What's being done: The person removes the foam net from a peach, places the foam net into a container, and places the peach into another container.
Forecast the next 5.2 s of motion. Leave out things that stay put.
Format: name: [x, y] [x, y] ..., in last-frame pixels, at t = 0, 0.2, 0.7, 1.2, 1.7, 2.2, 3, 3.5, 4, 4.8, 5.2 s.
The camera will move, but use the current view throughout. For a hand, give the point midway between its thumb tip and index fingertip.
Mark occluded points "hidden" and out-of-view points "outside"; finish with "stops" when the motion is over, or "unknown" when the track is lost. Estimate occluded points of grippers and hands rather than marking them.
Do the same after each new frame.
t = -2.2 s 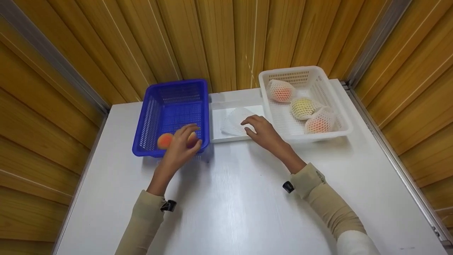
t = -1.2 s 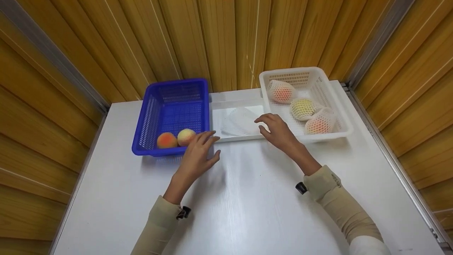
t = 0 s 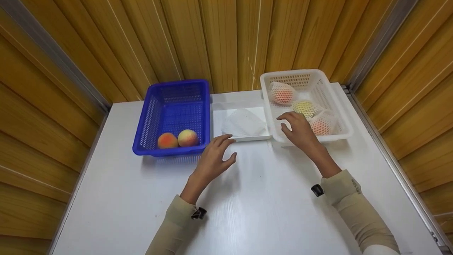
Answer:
white foam net: [323, 124] [323, 124] [323, 124] [323, 124] [323, 124] [323, 124] [323, 124] [317, 125] [314, 125] [310, 126] [308, 126]
left hand: [240, 150] [248, 153] [259, 149] [266, 144] [271, 135] [280, 134] stops
right hand: [283, 124] [289, 124] [303, 125] [308, 126] [312, 126] [317, 126] [324, 120] [322, 124] [321, 122] [314, 130] [314, 133]

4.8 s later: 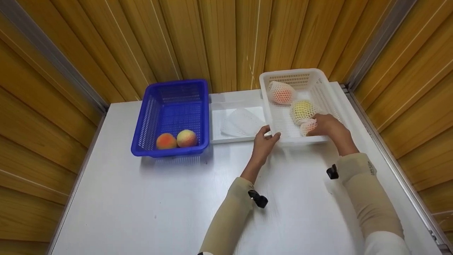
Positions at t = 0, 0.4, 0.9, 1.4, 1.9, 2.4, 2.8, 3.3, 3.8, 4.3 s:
pale yellow and pink peach: [313, 127] [312, 126] [311, 127] [307, 124] [306, 120] [306, 114] [306, 112] [302, 115] [293, 119] [288, 122]
white foam net: [311, 127] [310, 126] [308, 127] [305, 124] [304, 120] [305, 115] [304, 113] [300, 116] [292, 120] [286, 123]
left hand: [281, 131] [281, 131] [281, 131] [281, 132] [280, 132] [280, 132] [280, 131] [275, 131] [266, 132] [259, 133]
right hand: [314, 129] [314, 132] [313, 134] [308, 126] [308, 121] [309, 116] [309, 114] [304, 117] [295, 121] [289, 124]

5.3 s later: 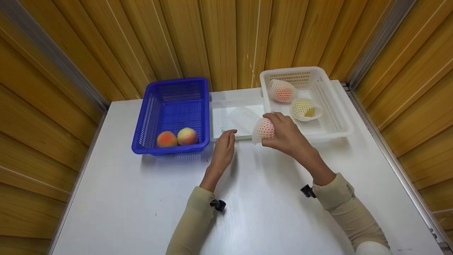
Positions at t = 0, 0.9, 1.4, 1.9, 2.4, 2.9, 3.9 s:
pale yellow and pink peach: [266, 130] [247, 146] [241, 148] [241, 150] [242, 146] [242, 145] [241, 150]
white foam net: [265, 130] [245, 146] [241, 148] [240, 150] [242, 146] [241, 145] [240, 150]
left hand: [239, 134] [229, 148] [230, 147] [233, 148] stops
right hand: [268, 131] [247, 147] [241, 150] [242, 150] [240, 144] [238, 143] [241, 154]

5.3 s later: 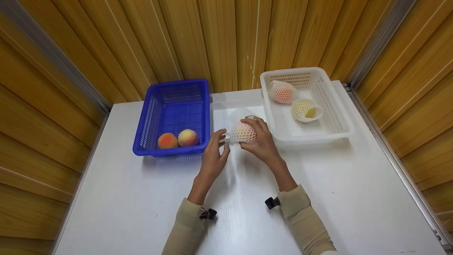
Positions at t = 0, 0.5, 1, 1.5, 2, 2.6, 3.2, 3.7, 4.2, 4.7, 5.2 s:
pale yellow and pink peach: [245, 132] [244, 131] [246, 131] [247, 127] [245, 129] [243, 132] [243, 135] [238, 131] [231, 131] [226, 132] [223, 132]
left hand: [231, 139] [232, 137] [234, 142] [239, 142] [234, 135] [238, 138] [241, 139] [238, 136] [233, 135] [231, 134] [228, 134]
right hand: [245, 134] [243, 132] [245, 130] [246, 126] [246, 127] [248, 131] [249, 133] [249, 133] [253, 132] [255, 131] [259, 131]

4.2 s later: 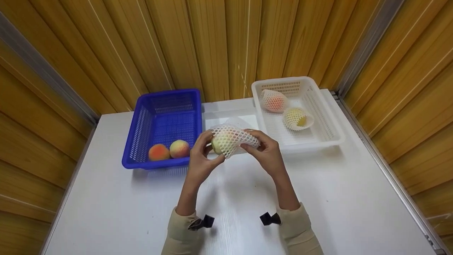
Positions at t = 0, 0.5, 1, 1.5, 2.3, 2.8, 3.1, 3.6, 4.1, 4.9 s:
pale yellow and pink peach: [224, 142] [219, 142] [216, 143] [209, 142] [196, 144] [191, 144] [187, 144] [185, 146] [181, 148] [179, 147]
white foam net: [234, 140] [238, 139] [242, 138] [245, 141] [247, 142] [249, 141] [249, 140] [249, 140] [245, 139] [243, 138]
left hand: [227, 145] [224, 144] [221, 145] [214, 146] [202, 147] [196, 147] [192, 147] [190, 149] [186, 150] [184, 150]
right hand: [247, 142] [249, 141] [252, 140] [253, 140] [254, 141] [256, 140] [256, 139] [256, 138] [254, 137] [251, 136]

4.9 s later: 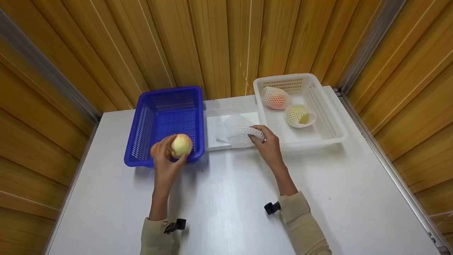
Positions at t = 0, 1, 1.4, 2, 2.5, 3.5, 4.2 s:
pale yellow and pink peach: [180, 145] [179, 144] [179, 143] [177, 138] [178, 133] [178, 128] [180, 127]
white foam net: [245, 136] [236, 133] [235, 132] stops
left hand: [185, 148] [184, 146] [183, 145] [182, 140] [182, 137] [183, 131] [184, 130]
right hand: [253, 134] [245, 130] [242, 130] stops

